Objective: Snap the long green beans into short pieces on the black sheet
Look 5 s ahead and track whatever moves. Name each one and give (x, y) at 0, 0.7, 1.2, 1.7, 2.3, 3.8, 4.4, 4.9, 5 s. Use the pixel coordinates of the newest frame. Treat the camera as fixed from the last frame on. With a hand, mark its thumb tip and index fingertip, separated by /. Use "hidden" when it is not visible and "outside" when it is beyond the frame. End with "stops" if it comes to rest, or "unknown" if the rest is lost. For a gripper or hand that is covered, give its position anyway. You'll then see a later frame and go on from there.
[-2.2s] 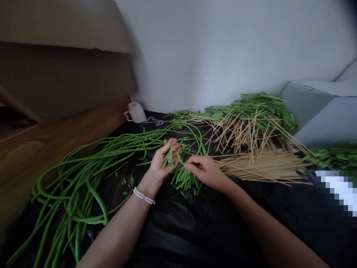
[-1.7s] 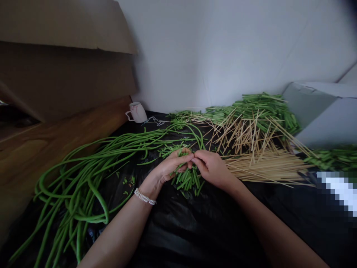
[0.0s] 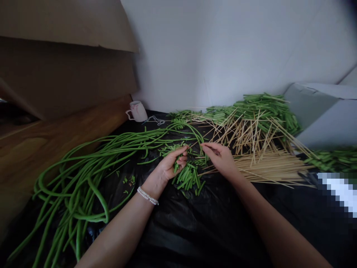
long green bean: (199, 134) (199, 148) (212, 145) (212, 148) (209, 151) (209, 148) (209, 151) (219, 147) (219, 147)
handful of snapped bean pieces: (177, 162) (182, 171) (181, 164) (180, 160) (178, 158) (174, 154) (183, 168) (182, 161) (182, 161)
left hand: (187, 149)/(187, 148) (201, 162)/(202, 168) (197, 156)/(196, 158) (189, 153)/(189, 156) (187, 145)/(189, 143) (188, 145)/(187, 149) (202, 163)/(200, 169) (192, 148)/(189, 151) (190, 147)/(187, 150)
right hand: (203, 148)/(199, 146) (199, 149)/(200, 156) (207, 144)/(211, 147) (204, 147)/(206, 154) (201, 149)/(203, 155) (200, 147)/(204, 159) (205, 144)/(205, 149) (201, 148)/(204, 150) (200, 149)/(202, 149)

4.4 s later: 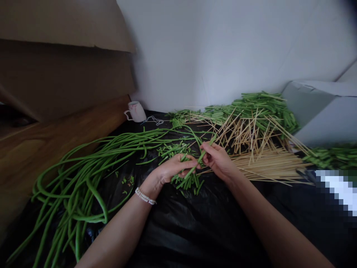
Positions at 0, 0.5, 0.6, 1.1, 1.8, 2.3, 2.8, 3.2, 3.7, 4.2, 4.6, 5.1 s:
long green bean: (205, 150) (216, 146) (216, 147) (214, 146) (212, 144) (219, 146) (216, 145) (212, 146) (211, 144) (213, 149) (206, 150) (207, 147)
handful of snapped bean pieces: (181, 167) (180, 161) (180, 161) (174, 157) (182, 170) (180, 161) (173, 158) (181, 167) (182, 167) (176, 158) (180, 162) (181, 170)
left hand: (200, 162)/(199, 169) (190, 148)/(187, 151) (188, 147)/(186, 150) (178, 143)/(179, 146) (196, 162)/(196, 167) (188, 148)/(186, 150) (178, 143)/(174, 150) (195, 155)/(193, 162) (196, 158)/(194, 158) (181, 143)/(180, 149) (186, 145)/(187, 154) (200, 164)/(195, 162)
right hand: (202, 143)/(203, 148) (199, 148)/(202, 149) (198, 148)/(200, 149) (197, 149)/(196, 153) (201, 146)/(203, 149) (200, 147)/(197, 146) (202, 145)/(200, 153) (196, 151)/(197, 157) (202, 145)/(204, 147) (194, 152)/(193, 152) (196, 150)/(198, 159) (201, 145)/(201, 149)

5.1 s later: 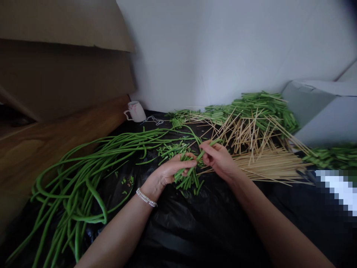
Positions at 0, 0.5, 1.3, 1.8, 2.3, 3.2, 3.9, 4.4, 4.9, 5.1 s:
long green bean: (208, 147) (210, 144) (206, 150) (208, 145) (211, 146) (207, 158) (206, 158) (207, 151) (198, 150) (199, 152)
handful of snapped bean pieces: (181, 170) (182, 166) (181, 164) (179, 169) (182, 167) (184, 160) (183, 159) (187, 176) (183, 171) (184, 174)
left hand: (200, 164)/(195, 162) (197, 156)/(194, 159) (190, 150)/(191, 155) (196, 160)/(197, 161) (196, 157)/(193, 160) (189, 145)/(189, 151) (188, 144)/(188, 152) (203, 169)/(198, 174) (200, 164)/(195, 166) (203, 169)/(196, 170)
right hand: (201, 145)/(202, 149) (203, 144)/(203, 147) (193, 155)/(194, 158) (202, 145)/(204, 149) (200, 147)/(204, 150) (192, 153)/(195, 155) (189, 155)/(194, 156) (208, 140)/(207, 146) (200, 149)/(198, 152) (200, 147)/(199, 150)

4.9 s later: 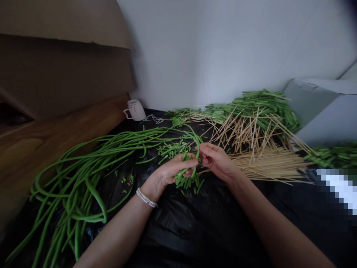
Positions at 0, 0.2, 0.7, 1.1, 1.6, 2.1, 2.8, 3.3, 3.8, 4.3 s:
handful of snapped bean pieces: (183, 170) (184, 173) (185, 169) (185, 163) (184, 162) (184, 160) (184, 166) (185, 169) (186, 172) (187, 172)
left hand: (200, 163)/(195, 166) (204, 168)/(196, 169) (201, 160)/(197, 163) (193, 147)/(188, 154) (189, 144)/(187, 153) (188, 143)/(189, 149) (197, 154)/(199, 157) (198, 156)/(197, 160) (203, 163)/(197, 163) (201, 159)/(197, 161)
right hand: (200, 148)/(198, 151) (200, 146)/(199, 149) (198, 148)/(201, 152) (194, 149)/(198, 152) (192, 153)/(194, 157) (189, 154)/(195, 156) (208, 141)/(205, 144) (198, 150)/(193, 151) (202, 145)/(200, 146) (203, 145)/(201, 146)

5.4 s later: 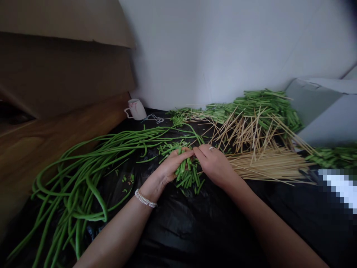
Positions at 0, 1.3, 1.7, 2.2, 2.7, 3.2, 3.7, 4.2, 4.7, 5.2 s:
long green bean: hidden (197, 136) (197, 136) (202, 135) (206, 130) (208, 129) (214, 130) (208, 132) (231, 127) (231, 133)
handful of snapped bean pieces: (184, 167) (185, 159) (187, 173) stops
left hand: (196, 152)/(191, 155) (189, 157)/(189, 157) (198, 159)/(191, 155) (194, 154)/(190, 154) (188, 150)/(188, 152) (185, 148)/(186, 151) (182, 146)/(184, 150) (192, 156)/(193, 152) (186, 151)/(187, 151) (190, 153)/(192, 154)
right hand: (198, 155)/(194, 156) (209, 152)/(210, 155) (212, 145)/(210, 144) (210, 144)/(210, 139) (210, 143)/(206, 141) (205, 148)/(204, 146) (206, 142)/(204, 145) (199, 150)/(200, 148) (237, 125)/(236, 121) (204, 140)/(201, 143)

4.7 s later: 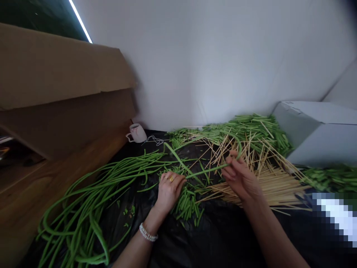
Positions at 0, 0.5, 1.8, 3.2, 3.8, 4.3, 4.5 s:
left hand: (186, 181)/(186, 179) (190, 183)/(192, 183) (195, 185)/(195, 188) (194, 173)/(197, 171) (187, 166)/(190, 160) (199, 180)/(202, 173) (199, 183)/(201, 185)
right hand: (229, 161)/(228, 155) (201, 173)/(199, 173) (199, 176)/(199, 175) (201, 174)/(200, 176) (206, 170)/(203, 174) (204, 172)/(204, 173) (208, 169)/(210, 171)

